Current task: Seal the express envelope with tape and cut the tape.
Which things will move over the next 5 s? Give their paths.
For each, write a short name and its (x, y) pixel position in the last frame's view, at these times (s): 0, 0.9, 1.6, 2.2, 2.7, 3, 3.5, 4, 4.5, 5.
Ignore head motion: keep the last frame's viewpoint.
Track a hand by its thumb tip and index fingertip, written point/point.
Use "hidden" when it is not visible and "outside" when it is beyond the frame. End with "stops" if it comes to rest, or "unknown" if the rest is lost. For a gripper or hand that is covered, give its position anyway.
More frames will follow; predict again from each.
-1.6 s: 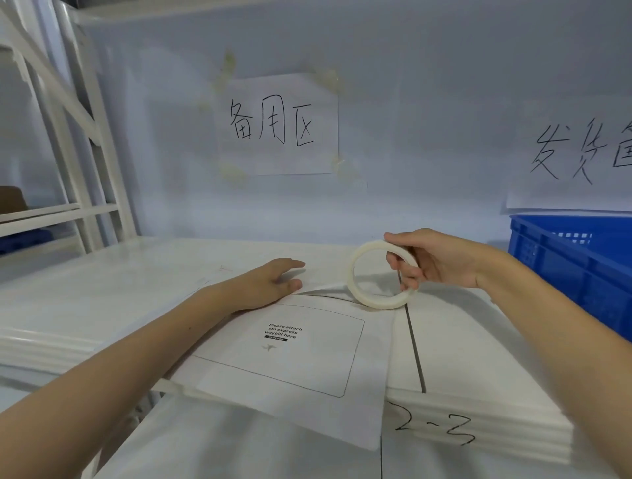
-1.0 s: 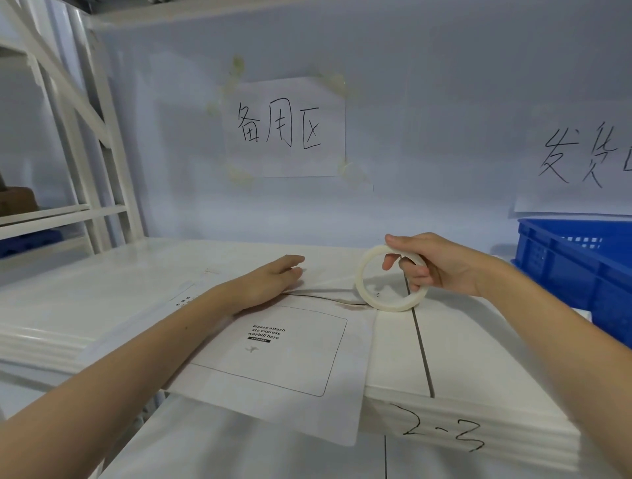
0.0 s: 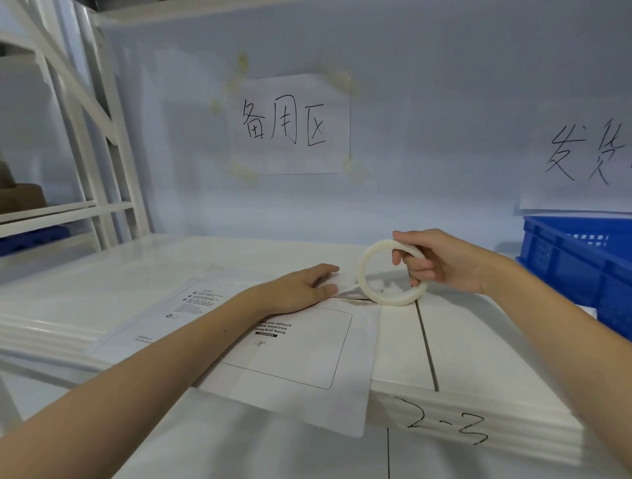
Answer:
white express envelope: (247, 340) (239, 333) (238, 330) (238, 330) (239, 330) (238, 330) (238, 323) stops
roll of tape: (392, 273) (412, 273) (409, 273) (417, 272) (419, 272) (418, 272) (417, 269) (424, 267) stops
black-handled scissors: hidden hidden hidden hidden hidden hidden hidden (499, 276) (498, 277) (481, 263)
left hand: (336, 285)/(337, 268) (340, 276)/(342, 259) (355, 283)/(357, 260) (367, 288)/(359, 263) (366, 284)/(362, 268) (364, 283)/(365, 270) (381, 244)/(389, 258) (398, 261)/(405, 261) stops
right hand: (391, 235)/(395, 263) (401, 235)/(415, 266) (401, 236)/(407, 263) (406, 236)/(417, 259) (407, 230)/(432, 255) (406, 232)/(434, 255) (408, 231)/(433, 252) (436, 225)/(438, 250) (531, 270)/(522, 268) (504, 267)/(508, 271)

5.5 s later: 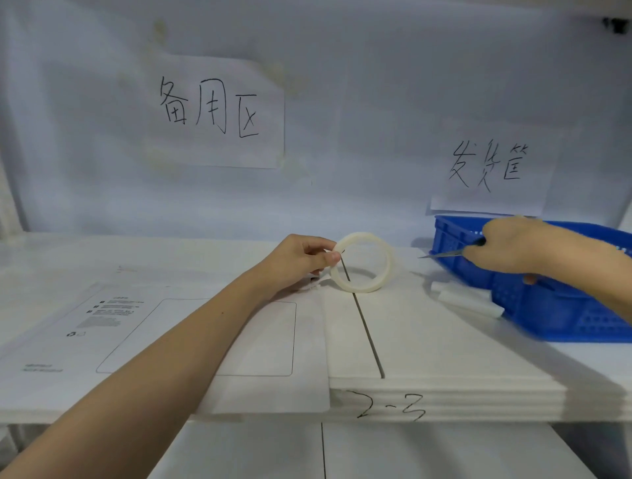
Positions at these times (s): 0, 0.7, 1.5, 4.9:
black-handled scissors: (464, 252) (407, 309) (341, 329) hidden
right hand: (465, 250)/(498, 261) (413, 318)/(448, 351) (352, 330)/(378, 366) unknown

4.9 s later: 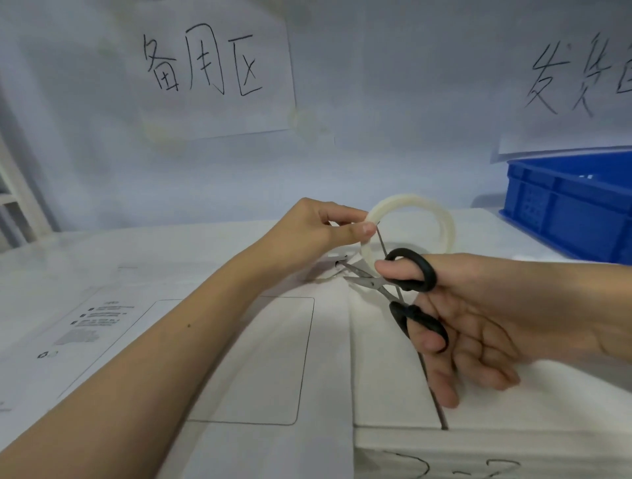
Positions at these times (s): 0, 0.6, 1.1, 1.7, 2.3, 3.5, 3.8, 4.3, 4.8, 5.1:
roll of tape: hidden (408, 236) (402, 237) (406, 238) (407, 237) (410, 238) (412, 239) (413, 239) (414, 237) (406, 219)
black-handled scissors: hidden (382, 287) (361, 288) (359, 292) (363, 292) (366, 290) (364, 288) (370, 290) (368, 288) (385, 305)

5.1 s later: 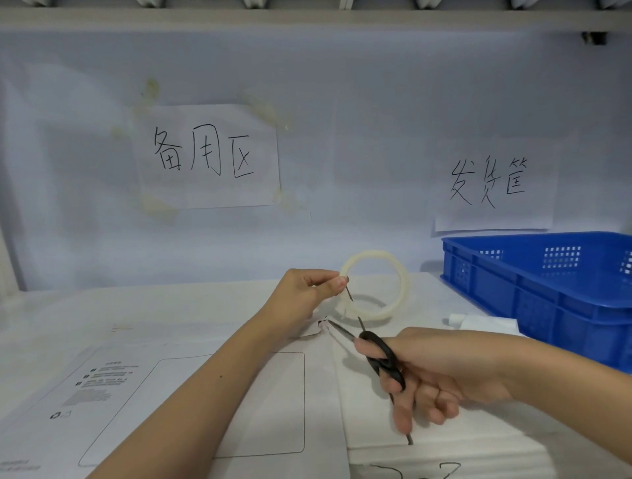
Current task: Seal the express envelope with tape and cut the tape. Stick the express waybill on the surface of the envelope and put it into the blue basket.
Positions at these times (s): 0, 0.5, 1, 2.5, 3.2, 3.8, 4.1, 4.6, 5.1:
white express envelope: (157, 404) (157, 404) (157, 404) (171, 407) (189, 414) (291, 407) (285, 396) (317, 384) (333, 389)
roll of tape: (373, 285) (353, 296) (357, 300) (358, 287) (372, 292) stops
black-handled scissors: (366, 351) (447, 303) (401, 276) (438, 306) stops
printed express waybill: (486, 325) (486, 325) (486, 325) (486, 325) (486, 325) (486, 325) (469, 316) (439, 299) (408, 283)
left hand: (341, 280)/(349, 283) (332, 284)/(338, 290) (338, 284)/(343, 294) (326, 295)/(311, 311) (252, 353)/(250, 327) (308, 327)/(301, 302) (234, 328)/(227, 314) (251, 336)/(247, 314) (301, 299)/(292, 289)
right hand: (352, 340)/(394, 384) (441, 314)/(478, 336) (409, 291)/(415, 300) (386, 272)/(381, 291) (386, 262)/(389, 292) (399, 292)/(396, 300) (456, 289)/(448, 290) (464, 324)/(449, 314) (419, 237)/(412, 237)

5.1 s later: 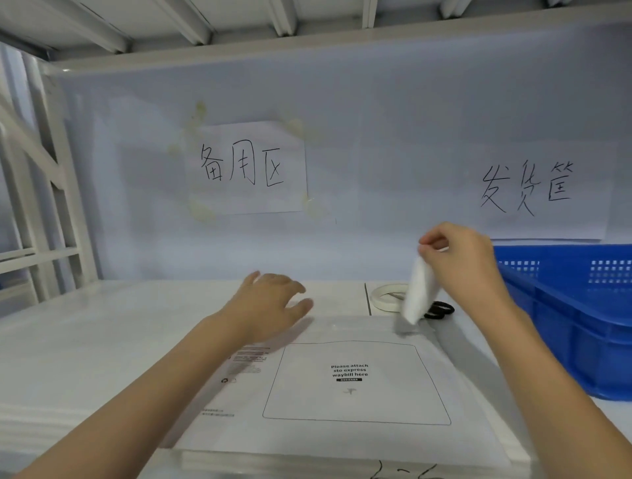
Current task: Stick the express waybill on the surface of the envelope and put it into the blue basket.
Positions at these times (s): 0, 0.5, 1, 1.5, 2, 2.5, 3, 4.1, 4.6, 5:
printed express waybill: (421, 289) (340, 295) (315, 307) (307, 302) (312, 285) (310, 292) (316, 297) (317, 284) (302, 272) (288, 263)
translucent waybill backing paper: hidden hidden hidden hidden hidden hidden hidden hidden (326, 282) (350, 272)
left hand: (312, 298)/(308, 289) (351, 323)/(333, 259) (301, 286)/(316, 264) (301, 288)/(309, 268) (292, 265)/(302, 273) (285, 261)/(301, 268) (298, 298)/(306, 293) (322, 294)/(315, 293) (290, 265)/(285, 272) (264, 257)/(262, 265)
right hand: (428, 244)/(420, 245) (332, 263)/(335, 263) (332, 291)/(330, 281) (331, 302)/(326, 308) (358, 287)/(343, 285) (342, 304)/(335, 288) (331, 286)/(328, 285) (329, 279)/(331, 279) (342, 276)/(340, 283) (379, 273)/(379, 276)

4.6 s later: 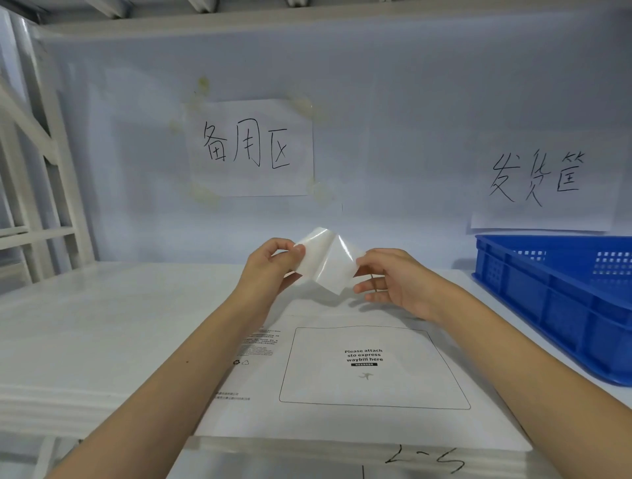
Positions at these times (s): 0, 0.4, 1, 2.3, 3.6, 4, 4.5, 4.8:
printed express waybill: (316, 255) (300, 246) (319, 261) (361, 292) (342, 272) (343, 275) (338, 265) (333, 274)
translucent waybill backing paper: (339, 267) (361, 257) (420, 270) hidden hidden hidden hidden hidden
left hand: (302, 248)/(297, 255) (274, 240)/(273, 248) (310, 252)/(306, 258) (340, 288)/(346, 283) (316, 279)/(317, 274) (313, 280)/(314, 275) (295, 269)/(301, 267) (291, 271)/(302, 266)
right hand: (355, 261)/(354, 267) (391, 258)/(391, 262) (451, 269)/(465, 261) (368, 300)/(346, 299) (345, 272)/(345, 248) (346, 276)/(344, 250) (375, 267)/(352, 252) (361, 269)/(366, 273)

